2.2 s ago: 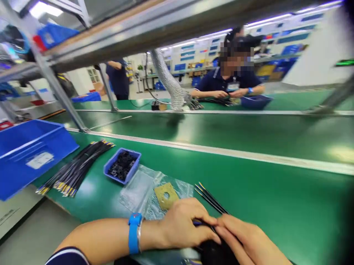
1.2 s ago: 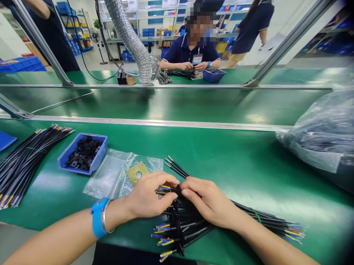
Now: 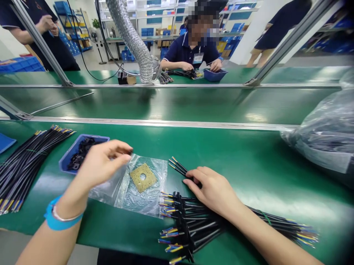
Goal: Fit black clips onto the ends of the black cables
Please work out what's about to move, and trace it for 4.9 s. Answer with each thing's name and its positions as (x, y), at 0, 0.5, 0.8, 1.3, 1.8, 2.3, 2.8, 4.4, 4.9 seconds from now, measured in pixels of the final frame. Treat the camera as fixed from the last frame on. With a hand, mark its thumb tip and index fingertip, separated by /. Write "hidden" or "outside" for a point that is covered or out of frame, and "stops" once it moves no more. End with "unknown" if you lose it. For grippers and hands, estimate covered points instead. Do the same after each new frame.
small black clip: (131, 152) (154, 176) (155, 175) (169, 180) (173, 181) (176, 184) (178, 183) (179, 181) (184, 185)
left hand: (132, 157)/(131, 151) (152, 178)/(150, 181) (154, 176)/(155, 181) (169, 179)/(163, 181) (176, 188)/(166, 183) (179, 192)/(168, 183) (183, 189)/(179, 181) (177, 185)/(173, 179) (177, 186)/(175, 176)
right hand: (187, 178)/(187, 178) (191, 179)/(191, 185) (191, 185)/(190, 189) (192, 184)/(189, 189) (198, 180)/(194, 186) (194, 186)/(191, 190) (191, 185)/(188, 190) (184, 185)/(183, 185) (189, 185)/(191, 191)

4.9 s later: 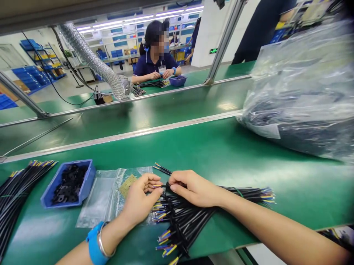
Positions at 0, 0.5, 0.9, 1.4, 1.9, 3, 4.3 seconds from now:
small black clip: (168, 187) (170, 197) hidden hidden hidden hidden hidden
left hand: (162, 190)/(160, 181) (166, 202)/(170, 202) (97, 167)/(100, 161) (84, 179)/(88, 177) (83, 177)/(86, 180) (111, 170)/(119, 167) (152, 182)/(144, 177)
right hand: (172, 186)/(175, 191) (174, 178)/(172, 180) (173, 179)/(173, 179) (174, 176)/(176, 179) (173, 180)/(170, 178) (172, 180)/(169, 181) (175, 187)/(169, 190)

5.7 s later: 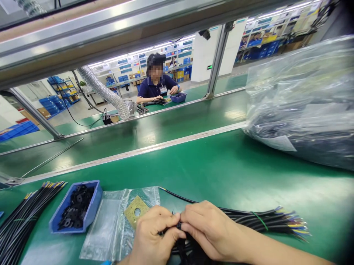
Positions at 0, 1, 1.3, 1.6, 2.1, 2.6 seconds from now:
small black clip: (179, 224) (171, 212) (173, 213) (175, 212) (173, 221) hidden
right hand: (187, 223)/(187, 233) (176, 215)/(174, 213) (180, 215)/(177, 216) (181, 209)/(182, 217) (181, 196)/(181, 200) (182, 195)/(181, 197)

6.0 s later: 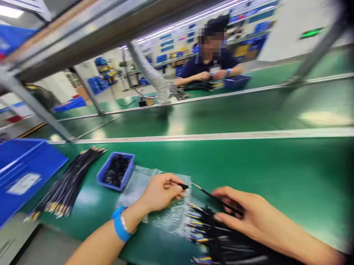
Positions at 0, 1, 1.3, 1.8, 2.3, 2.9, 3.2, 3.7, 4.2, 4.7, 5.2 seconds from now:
bundle of black cables with clips and green band: (254, 247) (254, 247) (254, 247) (254, 247) (254, 247) (254, 247) (254, 247) (254, 247) (254, 247) (254, 247) outside
small black clip: (184, 186) (184, 188) (194, 194) (197, 196) (214, 208) (220, 211) (220, 211) (219, 211) (218, 209) hidden hidden
left hand: (188, 188)/(186, 186) (183, 187)/(181, 191) (194, 190)/(186, 196) (203, 206)/(190, 199) (213, 217)/(212, 203) (224, 224)/(226, 216) (223, 219)/(220, 213) (223, 218)/(222, 212) (210, 206)/(221, 208) (177, 183)/(183, 182) (179, 186)/(182, 186)
right hand: (221, 213)/(216, 202) (229, 211)/(217, 207) (228, 208)/(216, 205) (233, 212)/(219, 207) (235, 217)/(223, 214) (232, 221)/(227, 230) (233, 215)/(229, 226) (224, 209)/(227, 228) (221, 205)/(227, 221) outside/(238, 209) outside

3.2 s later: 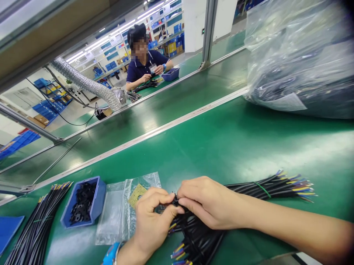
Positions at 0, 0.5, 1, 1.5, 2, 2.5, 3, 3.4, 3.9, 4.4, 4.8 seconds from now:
bundle of black cables with clips and green band: (230, 202) (230, 202) (230, 202) (230, 202) (297, 217) (244, 234) (234, 236) (230, 247) (226, 242) (248, 262) (250, 262)
left hand: (181, 205)/(176, 202) (182, 203)/(179, 199) (170, 199)/(176, 196) (140, 192)/(144, 188) (140, 195)/(143, 193) outside/(262, 202) (260, 233)/(250, 199) (232, 249)/(247, 212) (222, 219)/(241, 210) (242, 226)/(245, 200) (267, 241)/(255, 207)
right hand: (183, 199)/(185, 209) (178, 196)/(186, 211) (176, 194)/(185, 204) (239, 258)/(193, 187) (276, 236)/(258, 214) (223, 221)/(238, 198) (225, 226)/(234, 201) (217, 233)/(217, 202) (219, 233)/(223, 201) (273, 224)/(244, 203) (281, 215)/(266, 198)

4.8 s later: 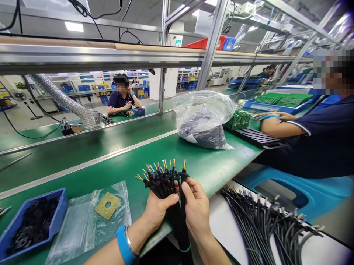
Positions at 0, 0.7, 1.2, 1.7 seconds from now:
bundle of black cables with clips and green band: (177, 219) (178, 223) (179, 222) (183, 229)
left hand: (179, 195)/(177, 183) (180, 198)/(176, 186) (181, 199)/(179, 188) (185, 211)/(183, 198)
right hand: (184, 183)/(182, 181) (182, 186)/(183, 182) (184, 184)/(180, 184) (177, 224)/(188, 191)

